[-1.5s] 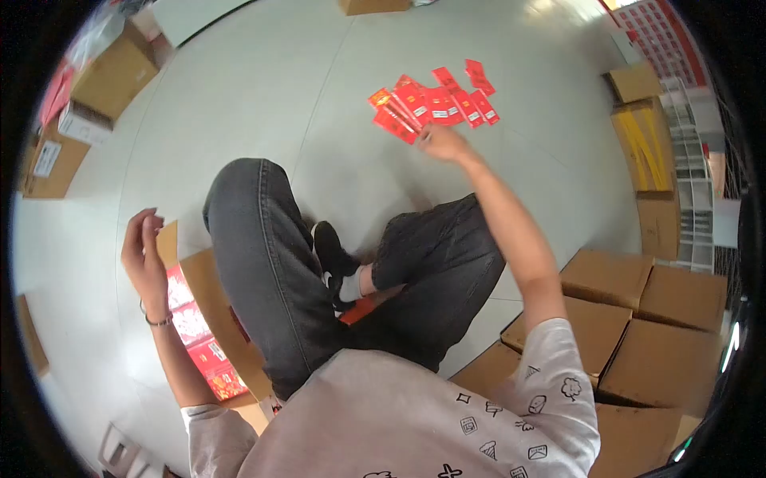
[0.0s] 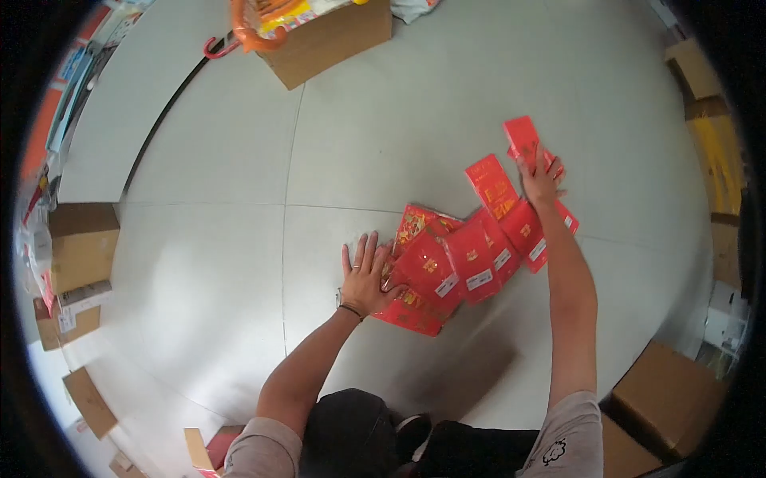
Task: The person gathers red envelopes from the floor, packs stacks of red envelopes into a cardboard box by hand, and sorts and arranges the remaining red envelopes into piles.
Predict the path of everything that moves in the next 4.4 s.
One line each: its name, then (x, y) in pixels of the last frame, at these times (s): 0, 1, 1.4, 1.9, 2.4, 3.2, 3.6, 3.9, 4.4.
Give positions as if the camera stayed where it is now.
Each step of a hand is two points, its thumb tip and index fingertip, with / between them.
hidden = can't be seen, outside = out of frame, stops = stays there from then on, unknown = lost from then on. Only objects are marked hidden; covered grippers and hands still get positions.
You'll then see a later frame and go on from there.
stack of red envelope packs: (427, 269) (428, 406) (431, 400) (451, 405) (446, 399) hidden outside outside outside
red envelope packs with gold lettering: (527, 143) (464, 272) (453, 274) stops
red envelope pack with white label: (554, 235) (554, 235) (513, 301) (498, 299) stops
red envelope pack with cartoon print: hidden hidden hidden hidden (502, 402) (497, 411) (497, 411) (489, 390) (476, 422)
bunch of plastic-wrapped red envelopes: (485, 253) (461, 333) (460, 333) (466, 333) (429, 365) stops
left hand: (404, 286)/(388, 241) (417, 332)/(387, 302) (403, 346)/(372, 324) (421, 350)/(387, 328) (403, 339)/(378, 310) outside outside/(404, 453) outside/(374, 451) (362, 457)/(359, 428)
right hand: (519, 161)/(542, 146) (452, 316)/(471, 278) (505, 312)/(534, 297) (484, 351)/(509, 317) (505, 379)/(505, 356) outside (418, 442)/(419, 417) (493, 378)/(496, 360) (491, 398)/(487, 389)

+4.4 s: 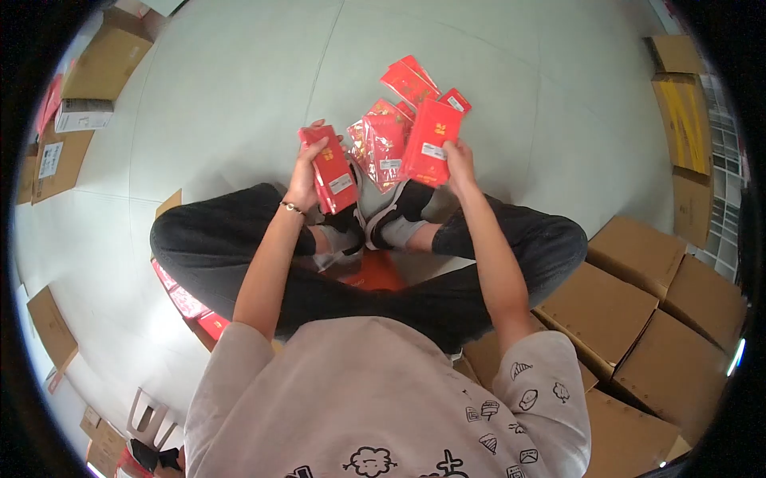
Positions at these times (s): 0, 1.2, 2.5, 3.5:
stack of red envelope packs: (328, 168) (301, 175) (294, 169) (298, 170)
bunch of plastic-wrapped red envelopes: (383, 143) (357, 146) (381, 135) (372, 129)
left hand: (325, 138)/(327, 125) (290, 167)/(295, 159) (284, 163)/(283, 152) (288, 163)/(290, 155)
right hand: (443, 143)/(439, 137) (361, 174)/(379, 156) (390, 150)/(417, 121) (382, 147)/(393, 132)

